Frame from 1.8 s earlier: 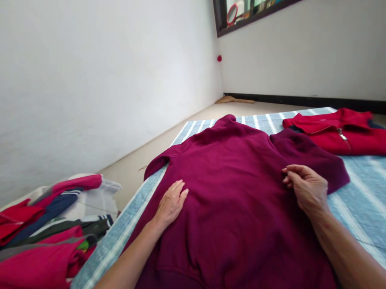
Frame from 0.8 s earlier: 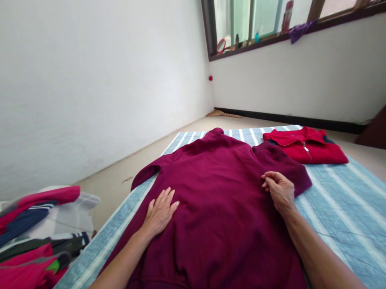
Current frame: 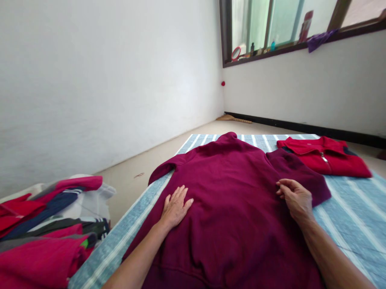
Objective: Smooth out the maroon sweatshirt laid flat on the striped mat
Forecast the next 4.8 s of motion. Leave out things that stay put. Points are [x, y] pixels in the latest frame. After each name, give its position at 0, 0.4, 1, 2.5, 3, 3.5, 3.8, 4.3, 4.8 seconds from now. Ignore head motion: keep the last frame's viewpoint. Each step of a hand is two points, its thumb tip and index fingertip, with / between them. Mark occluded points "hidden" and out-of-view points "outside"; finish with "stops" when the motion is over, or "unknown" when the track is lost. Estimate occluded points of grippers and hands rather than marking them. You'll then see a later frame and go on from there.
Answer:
maroon sweatshirt: [229, 197] [219, 200] [220, 205] [225, 202] [224, 202] [224, 203] [223, 204] [223, 205] [224, 209]
left hand: [190, 200]/[188, 190] [173, 201]/[169, 190] unknown
right hand: [278, 185]/[278, 182] [262, 189]/[260, 187] [179, 239]/[182, 215] unknown

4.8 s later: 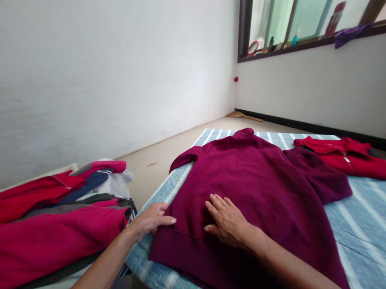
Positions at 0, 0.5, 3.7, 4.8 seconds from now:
maroon sweatshirt: [246, 193] [244, 194] [238, 170] [240, 170]
left hand: [177, 221]/[177, 215] [175, 223]/[181, 215] [266, 146]/[266, 144] [276, 153]/[268, 148]
right hand: [205, 229]/[206, 204] [208, 285]/[201, 258] [324, 172]/[324, 177] [372, 160]/[377, 155]

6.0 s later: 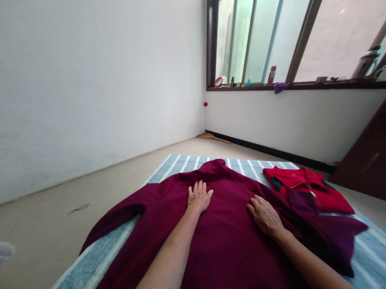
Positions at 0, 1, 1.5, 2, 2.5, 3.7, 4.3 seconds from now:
left hand: [210, 190]/[205, 184] [211, 193]/[206, 187] [210, 193]/[206, 186] [209, 192]/[202, 185] [209, 187]/[201, 188] [214, 185]/[215, 181] [215, 185]/[214, 189]
right hand: [249, 205]/[249, 204] [195, 178]/[197, 176] [198, 173]/[198, 172] [223, 176]/[224, 178] [223, 176]/[223, 178] [219, 174]/[224, 173] [224, 176]/[224, 178]

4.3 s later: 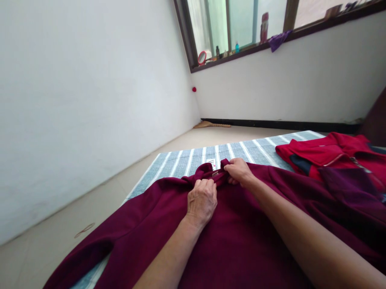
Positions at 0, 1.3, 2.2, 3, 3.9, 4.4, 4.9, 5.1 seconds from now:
maroon sweatshirt: [224, 257] [222, 259] [220, 260] [220, 260] [215, 264] stops
left hand: [214, 185]/[214, 190] [200, 185]/[199, 180] [188, 175]/[190, 172] [189, 175]/[190, 173] [190, 176]/[191, 176] [186, 176]/[183, 177] [191, 182]/[189, 179] [187, 179]/[187, 180]
right hand: [225, 170]/[225, 171] [231, 171]/[232, 165] [228, 177]/[228, 169] [230, 177]/[230, 169] [203, 169]/[204, 169] [203, 163]/[203, 166] unknown

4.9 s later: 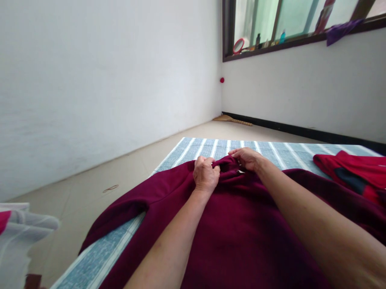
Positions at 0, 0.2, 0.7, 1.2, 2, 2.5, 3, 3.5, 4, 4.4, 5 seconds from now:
maroon sweatshirt: [232, 249] [232, 250] [233, 250] [230, 249] [236, 244] [241, 244] [247, 247] stops
left hand: [217, 167]/[217, 163] [214, 163]/[215, 164] [212, 160]/[214, 163] [233, 167]/[231, 162] [233, 170]/[234, 164] [230, 148]/[230, 149] [258, 153]/[257, 155] [263, 177]/[260, 180] [249, 166]/[253, 160] [256, 165]/[262, 167] [264, 168]/[265, 169]

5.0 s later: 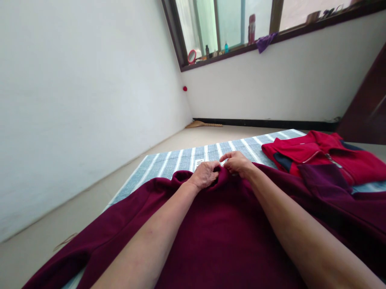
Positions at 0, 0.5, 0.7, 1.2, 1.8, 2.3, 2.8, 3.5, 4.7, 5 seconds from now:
maroon sweatshirt: [215, 258] [216, 258] [217, 258] [217, 258] [218, 260] [215, 258] [214, 258] [213, 258] [207, 265] [208, 265]
left hand: [220, 174]/[221, 175] [222, 171]/[221, 174] [219, 171]/[216, 174] [216, 169]/[217, 171] [221, 170]/[219, 173] [189, 170]/[190, 171] [187, 161]/[189, 155] [187, 168]/[183, 169] [168, 182]/[167, 178] [177, 194]/[172, 185]
right hand: [225, 168]/[219, 162] [218, 178]/[217, 179] [213, 168]/[219, 172] [217, 176]/[218, 165] [219, 165]/[214, 160] [219, 156]/[219, 147] [226, 161]/[223, 154] [226, 161]/[223, 154] [213, 171]/[214, 173] [213, 172]/[213, 173]

